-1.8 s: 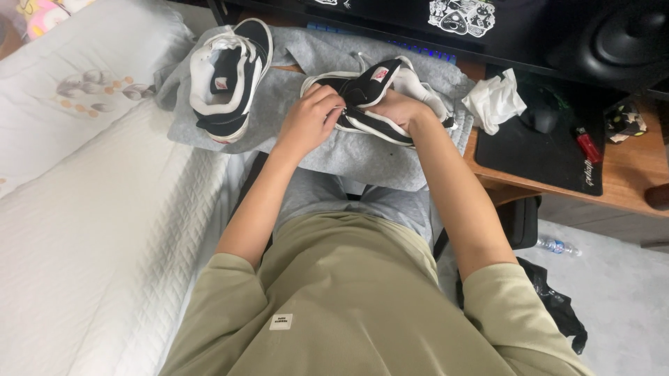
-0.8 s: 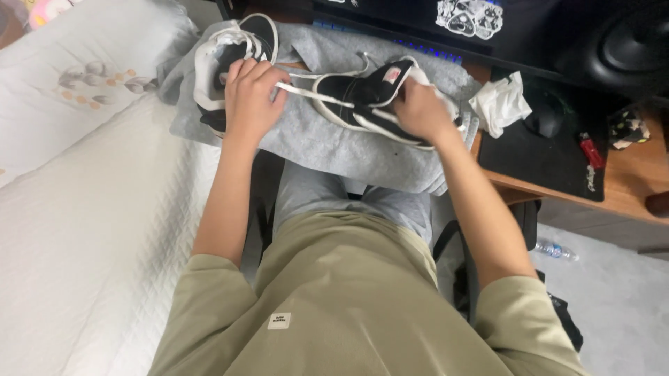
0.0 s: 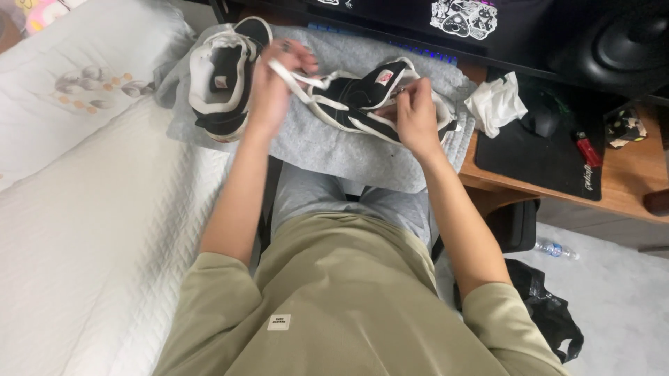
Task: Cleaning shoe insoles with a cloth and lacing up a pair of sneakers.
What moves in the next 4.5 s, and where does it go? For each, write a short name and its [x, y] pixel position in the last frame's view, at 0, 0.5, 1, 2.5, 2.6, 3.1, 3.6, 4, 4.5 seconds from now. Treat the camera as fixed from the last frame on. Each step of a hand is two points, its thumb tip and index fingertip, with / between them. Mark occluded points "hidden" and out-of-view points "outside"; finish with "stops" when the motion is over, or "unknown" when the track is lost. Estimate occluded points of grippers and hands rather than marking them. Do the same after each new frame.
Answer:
black and white sneaker: [379, 108] [385, 106] [391, 104] [394, 104] stops
white shoelace: [298, 84] [379, 105] [412, 115] [322, 76] [318, 74] [337, 27] [396, 33] outside [400, 8]
left hand: [294, 51]/[308, 51] [388, 92]/[377, 64] [379, 91]/[371, 64] [301, 37]/[295, 40] [304, 33]/[308, 32] [328, 43]/[320, 33] [323, 72]/[333, 55] [403, 113]/[382, 67] [401, 127]/[386, 90]
right hand: [407, 92]/[407, 94] [435, 74]/[431, 74] [476, 64]/[475, 62] [473, 64]/[466, 64] [443, 86]/[445, 74] [397, 63]/[388, 49] outside outside outside

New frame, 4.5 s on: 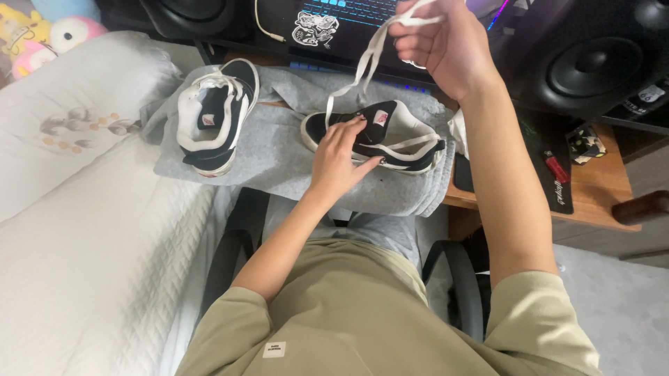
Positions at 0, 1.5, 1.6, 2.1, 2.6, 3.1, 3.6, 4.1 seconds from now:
white shoelace: [371, 54] [355, 89] [346, 79] [321, 60] [348, 107] [309, 63] [272, 57] [318, 111]
left hand: [381, 157]/[364, 123] [292, 100]/[301, 91] [275, 91]/[287, 87] [241, 85]/[234, 94] [302, 87]/[296, 62] [273, 56]/[280, 72] [163, 41]/[176, 69] [306, 96]/[306, 98]
right hand: [430, 5]/[395, 16] [404, 33]/[396, 23] [408, 37]/[402, 33] [427, 34]/[431, 49] [377, 70]/[372, 69] [372, 63]/[366, 68] [382, 75]/[374, 78] [364, 74]/[361, 93]

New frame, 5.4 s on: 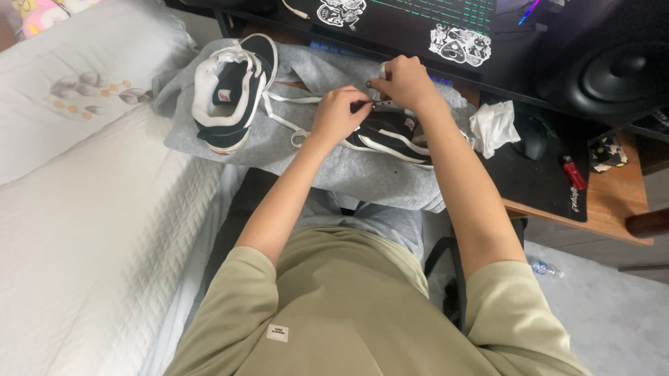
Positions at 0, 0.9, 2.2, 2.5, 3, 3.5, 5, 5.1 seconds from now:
left hand: [370, 104]/[374, 103] [359, 105]/[367, 105] [364, 101]/[364, 105] [357, 108]/[352, 105] [361, 101]/[364, 82] [358, 99]/[360, 85] [358, 96]/[367, 91] [358, 96]/[369, 90]
right hand: [371, 83]/[391, 93] [372, 91]/[386, 98] [366, 89]/[381, 91] [364, 99]/[382, 101] [375, 89]/[380, 91] [376, 99]/[366, 102] [374, 98]/[374, 105] [375, 99]/[374, 106]

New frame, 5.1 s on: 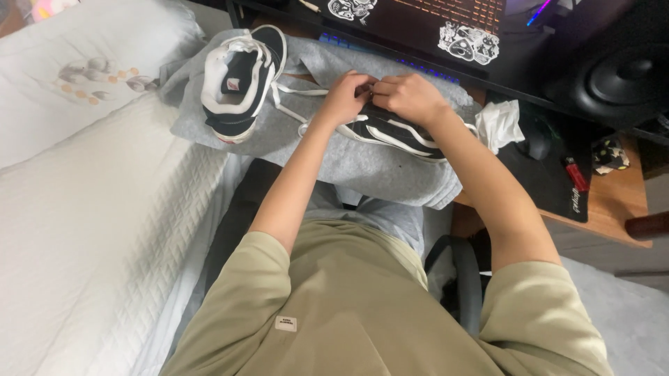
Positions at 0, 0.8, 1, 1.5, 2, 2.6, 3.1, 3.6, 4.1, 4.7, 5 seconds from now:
white shoelace: [295, 100] [301, 97] [398, 94] [360, 92] [338, 94] [343, 90] [335, 92] stops
left hand: [368, 91]/[379, 86] [369, 91]/[380, 79] [370, 92]/[380, 85] [410, 107]/[417, 102] [465, 140]/[460, 127] [466, 103]/[464, 117] [444, 110]/[437, 122] [432, 120]/[449, 113] [433, 101]/[439, 125] [427, 114]/[425, 130] [431, 115]/[445, 107]
right hand: [385, 95]/[384, 103] [403, 104]/[401, 102] [499, 89]/[500, 88] [521, 83]/[531, 83] [499, 143]/[506, 142] [485, 115]/[487, 116] [452, 111]/[456, 104] [440, 115]/[435, 89] [437, 105]/[425, 106] [437, 97]/[428, 97] [454, 81]/[444, 81]

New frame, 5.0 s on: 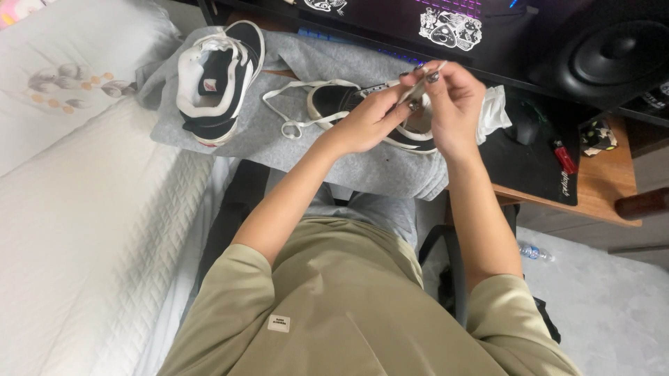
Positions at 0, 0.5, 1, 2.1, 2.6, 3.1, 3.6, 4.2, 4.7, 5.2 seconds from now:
white shoelace: [311, 89] [400, 98] [405, 82] [392, 83] [368, 88] [385, 87] [370, 85] [363, 93] [373, 92] [373, 96]
left hand: [412, 108]/[425, 98] [391, 131]/[374, 98] [385, 131]/[379, 119] [368, 82]/[378, 86] [363, 77]/[368, 81] [369, 82]/[370, 100] [365, 75]/[362, 87] [360, 114]/[353, 111] [368, 108]/[370, 86] [363, 100]/[364, 100]
right hand: [431, 71]/[421, 72] [497, 42]/[483, 38] [518, 19]/[505, 15] [459, 11]/[447, 17] [383, 68]/[384, 76] [461, 19]/[452, 26] [370, 87]/[369, 80] [389, 74]/[386, 73] [406, 67]/[402, 65] [425, 67]/[420, 62]

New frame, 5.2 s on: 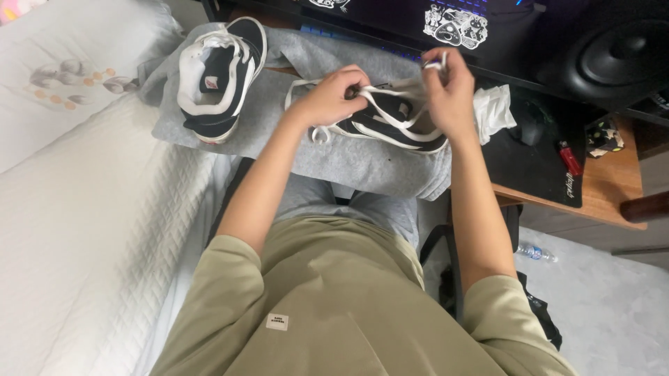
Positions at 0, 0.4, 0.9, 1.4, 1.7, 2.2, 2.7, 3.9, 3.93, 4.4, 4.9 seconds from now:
white shoelace: [376, 95] [367, 90] [370, 95] [372, 90] [373, 91] [372, 88] [393, 90] [422, 97] [423, 97] [371, 98] [353, 96]
left hand: [366, 99]/[368, 99] [372, 92]/[371, 96] [368, 100]/[371, 96] [382, 99]/[377, 90] [381, 99]/[374, 96] [376, 99]/[375, 86] [367, 114]/[371, 82] [395, 101]/[399, 99] [394, 101]/[399, 98] [362, 95]/[370, 81] [319, 100]/[315, 99]
right hand: [430, 67]/[425, 61] [392, 87]/[399, 55] [367, 100]/[380, 96] [374, 90]/[387, 94] [374, 92]/[389, 96] [381, 87]/[389, 96] [420, 75]/[402, 82] [471, 82]/[474, 65] [467, 82]/[483, 56] [387, 98]/[401, 105] [394, 93]/[392, 108]

